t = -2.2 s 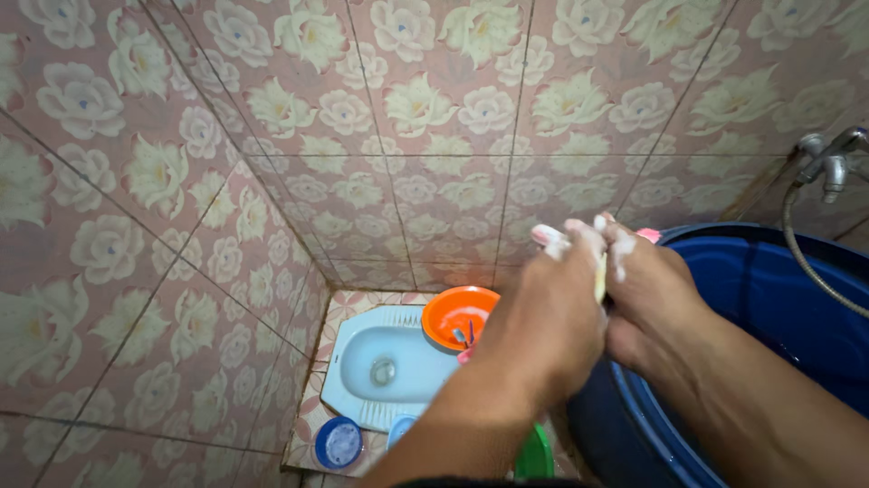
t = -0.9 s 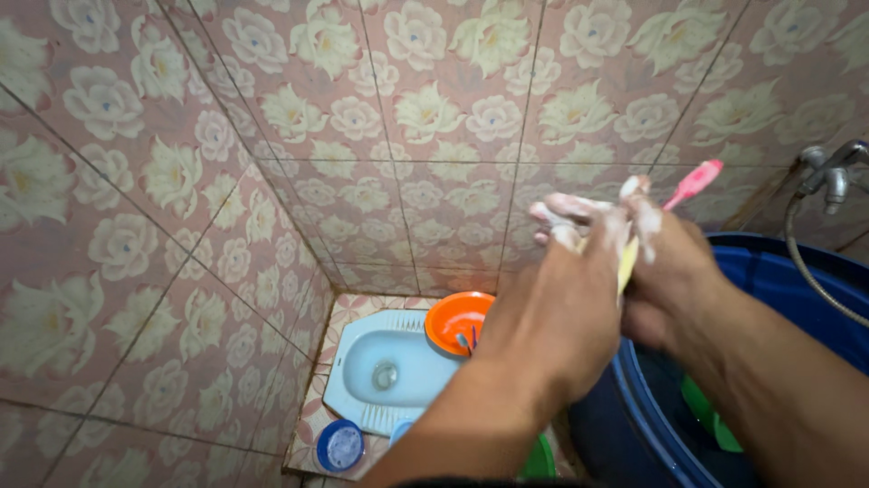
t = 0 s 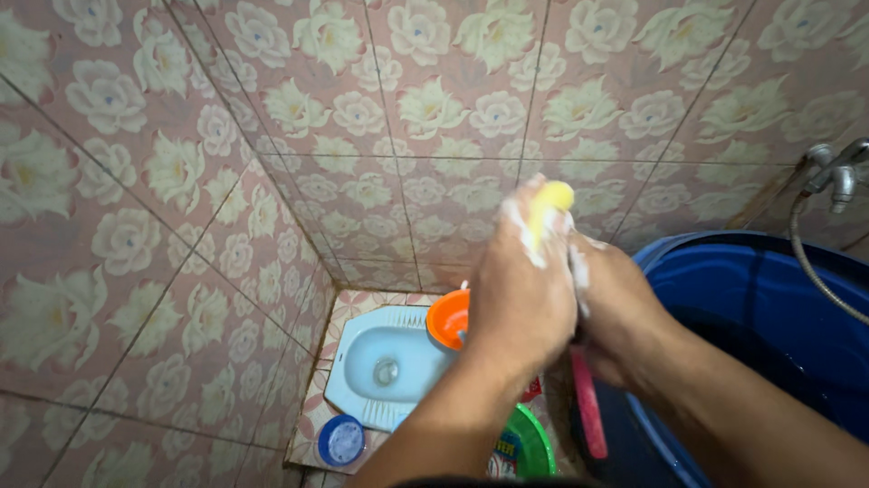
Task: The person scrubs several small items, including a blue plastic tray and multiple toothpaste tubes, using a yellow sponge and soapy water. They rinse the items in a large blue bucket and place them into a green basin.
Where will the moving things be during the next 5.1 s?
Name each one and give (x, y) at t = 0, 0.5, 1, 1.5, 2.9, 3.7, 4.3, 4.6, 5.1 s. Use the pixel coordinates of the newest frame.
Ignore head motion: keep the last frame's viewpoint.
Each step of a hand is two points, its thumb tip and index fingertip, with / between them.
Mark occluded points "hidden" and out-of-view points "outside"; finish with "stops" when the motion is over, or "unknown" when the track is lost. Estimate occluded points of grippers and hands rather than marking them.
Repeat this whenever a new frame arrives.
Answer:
yellow sponge: (549, 210) (542, 192) (562, 244) (566, 263) (561, 196) (609, 280) (558, 301) (534, 308) (493, 351)
pink toothbrush: (585, 386) (580, 195) (605, 215) (609, 230) (635, 400) (636, 238) (618, 261) (608, 337) (521, 352)
left hand: (556, 218)/(537, 181) (554, 205)/(553, 186) (580, 246)/(579, 259) (547, 276)/(541, 238) (553, 203)/(550, 204) (606, 301)/(619, 246) (587, 310)/(583, 311) (545, 314)/(537, 305) (519, 367)/(504, 356)
right hand: (550, 228)/(521, 253) (573, 210)/(547, 220) (657, 147)/(607, 160) (623, 193)/(610, 194) (550, 261)/(523, 259) (657, 182)/(638, 202) (634, 218)/(622, 225) (605, 305)/(600, 298) (519, 391)/(510, 379)

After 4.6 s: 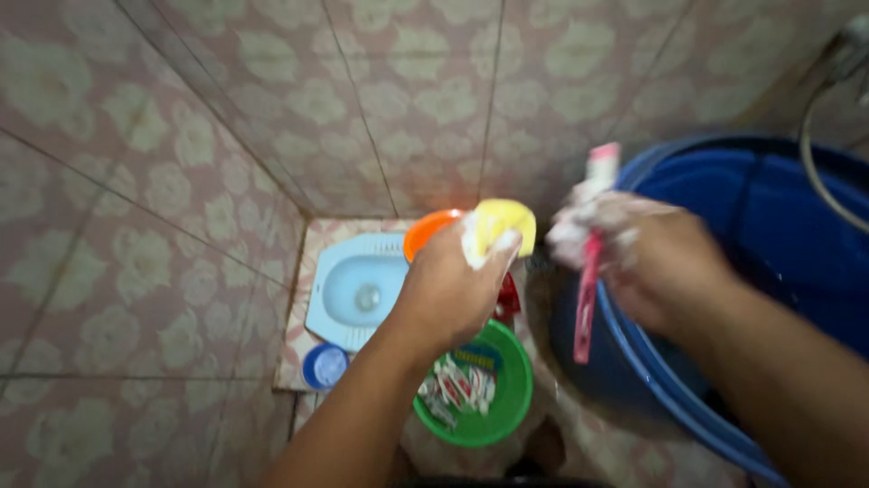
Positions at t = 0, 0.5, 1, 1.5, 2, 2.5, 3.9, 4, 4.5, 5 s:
yellow sponge: (502, 228) (461, 278) (412, 271) (426, 247) (326, 333) (324, 335) (540, 203) (502, 148) (447, 98) (500, 158)
pink toothbrush: (592, 253) (497, 274) (445, 286) (448, 258) hidden hidden hidden hidden hidden hidden
blue scrub brush with yellow dots: (475, 358) (475, 358) (475, 358) (475, 358) (429, 349) (433, 353) (501, 209) (529, 258) (505, 264) (531, 223)
left hand: (514, 235)/(506, 224) (490, 295)/(475, 283) (434, 280)/(418, 275) (443, 252)/(437, 250) (323, 321)/(312, 328) (326, 326)/(325, 329) (514, 259)/(549, 192) (486, 191)/(507, 121) (458, 111)/(469, 106) (501, 188)/(460, 118)
right hand: (589, 218)/(584, 210) (494, 318)/(485, 305) (485, 367)/(493, 359) (474, 356)/(480, 341) (481, 353)/(484, 325) (476, 343)/(491, 334) (530, 173)/(484, 185) (514, 170)/(463, 176) (491, 153)/(438, 220) (544, 115)/(482, 154)

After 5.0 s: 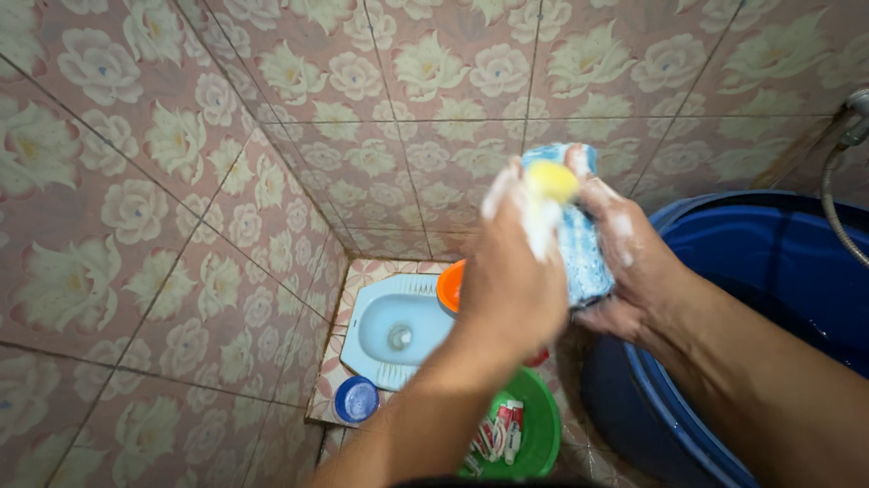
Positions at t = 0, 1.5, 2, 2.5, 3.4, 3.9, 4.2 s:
yellow sponge: (549, 186) (624, 173) (679, 264) (533, 144) (546, 137) (610, 144) (528, 148)
blue scrub brush with yellow dots: (574, 230) hidden (613, 214) (558, 243) (572, 181) (534, 165) (567, 173)
left hand: (550, 207)/(519, 156) (617, 216)/(612, 161) (646, 300)/(674, 243) (525, 152)/(518, 143) (557, 159)/(541, 139) (589, 199)/(579, 136) (517, 172)/(516, 138)
right hand: (583, 156)/(532, 185) (607, 183)/(536, 206) (626, 178)/(583, 219) (598, 152)/(510, 183) (568, 178)/(542, 172) (582, 192)/(572, 142) (571, 198)/(576, 148)

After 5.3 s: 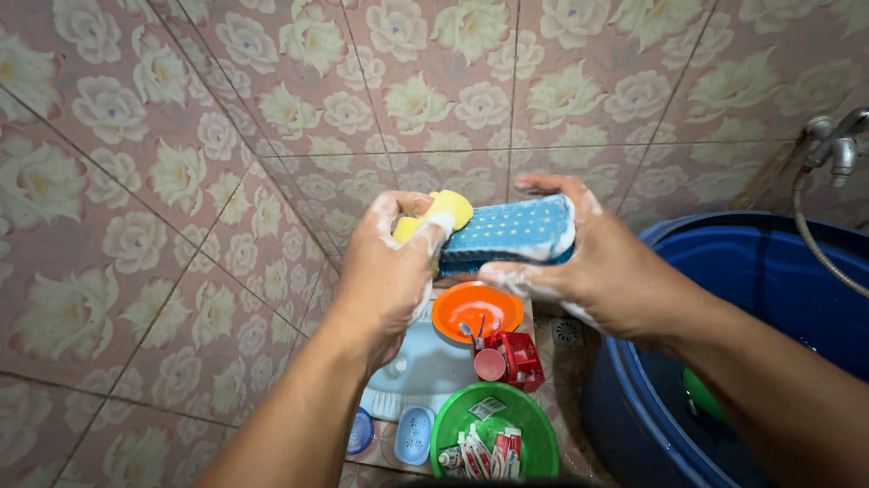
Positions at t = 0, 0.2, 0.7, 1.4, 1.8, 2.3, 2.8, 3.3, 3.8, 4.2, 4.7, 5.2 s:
yellow sponge: (434, 217) (436, 210) (476, 192) (410, 199) (547, 212) (580, 254) (446, 205) (495, 177) (552, 191) (518, 213) (553, 258) (530, 265)
blue scrub brush with yellow dots: (505, 233) (515, 231) (513, 237) (492, 256) (526, 213) (563, 207) (511, 253) (526, 263) (548, 262) (536, 292) (550, 248) (543, 231)
left hand: (444, 219)/(438, 207) (451, 216)/(440, 197) (463, 210)/(455, 179) (409, 201)/(407, 190) (528, 245)/(512, 185) (550, 299)/(569, 262) (447, 209)/(435, 190) (490, 198)/(482, 163) (540, 221)/(546, 188) (504, 238)/(508, 205) (545, 317)/(548, 251) (552, 277)/(520, 248)
right hand: (499, 277)/(517, 199) (518, 262)/(518, 230) (518, 261)/(521, 224) (514, 252)/(512, 241) (521, 211)/(495, 211) (579, 157)/(525, 201) (516, 291)/(484, 288) (525, 321)/(521, 323) (514, 295)/(509, 298) (523, 272)/(497, 279) (579, 196)/(527, 227) (560, 187)/(507, 233)

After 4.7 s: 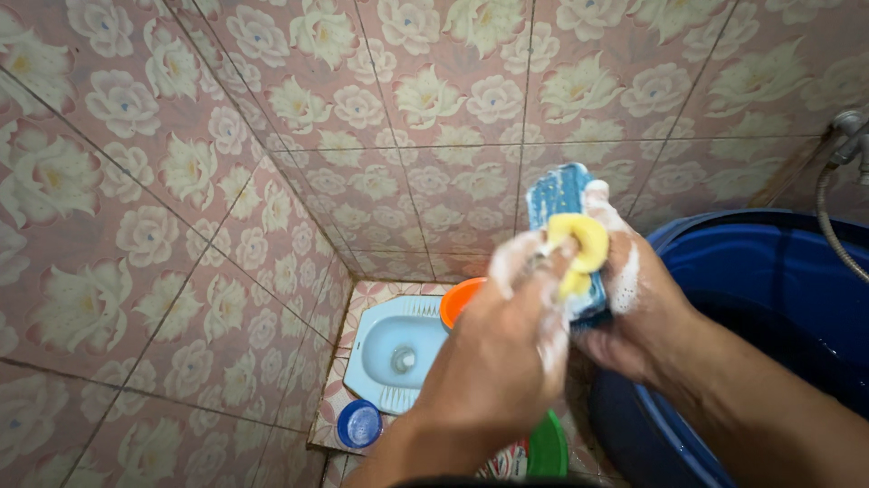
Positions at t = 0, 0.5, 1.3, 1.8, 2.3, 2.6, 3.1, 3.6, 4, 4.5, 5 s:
yellow sponge: (576, 251) (552, 258) (546, 239) (547, 158) (500, 222) (514, 243) (538, 175) (578, 279) (521, 302) (469, 411) (451, 404)
blue scrub brush with yellow dots: (569, 241) (563, 224) (575, 225) (560, 270) (559, 248) (569, 236) (537, 280) (575, 244) (552, 294) (526, 399) (478, 412)
left hand: (566, 311)/(571, 244) (575, 270)/(541, 241) (556, 260)/(541, 221) (537, 188)/(536, 152) (505, 239)/(492, 224) (511, 262)/(498, 246) (515, 214)/(537, 187) (567, 320)/(581, 284) (571, 344)/(513, 291) (491, 413)/(477, 409) (463, 422)/(442, 403)
right hand: (601, 189)/(546, 219) (581, 179)/(526, 226) (580, 181)/(545, 207) (549, 238)/(520, 260) (583, 191)/(525, 208) (559, 192)/(520, 220) (512, 261)/(494, 249) (592, 204)/(563, 223) (543, 258)/(519, 272) (529, 402)/(520, 398) (506, 452)/(502, 460)

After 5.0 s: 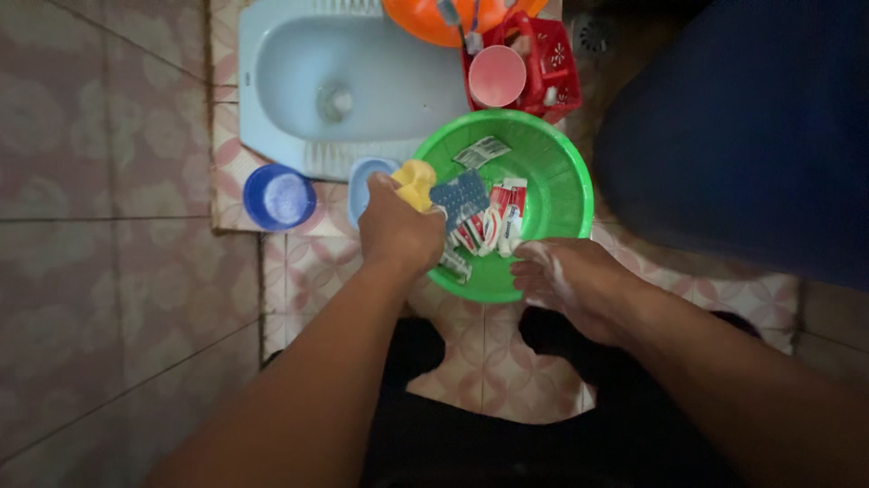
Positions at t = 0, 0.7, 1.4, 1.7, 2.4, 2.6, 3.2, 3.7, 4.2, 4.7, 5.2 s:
yellow sponge: (413, 184) (294, 113) (251, 184) (333, 103) hidden hidden hidden hidden hidden hidden hidden
red and white toothpaste tube: (512, 216) (523, 207) (538, 188) (566, 97) hidden hidden hidden hidden hidden hidden hidden
left hand: (438, 210)/(396, 185) (315, 127)/(272, 122) (247, 173)/(255, 170) (316, 73)/(356, 83) unknown
right hand: (520, 244)/(508, 255) (519, 227)/(526, 236) (529, 194)/(517, 199) (586, 85)/(533, 115) unknown

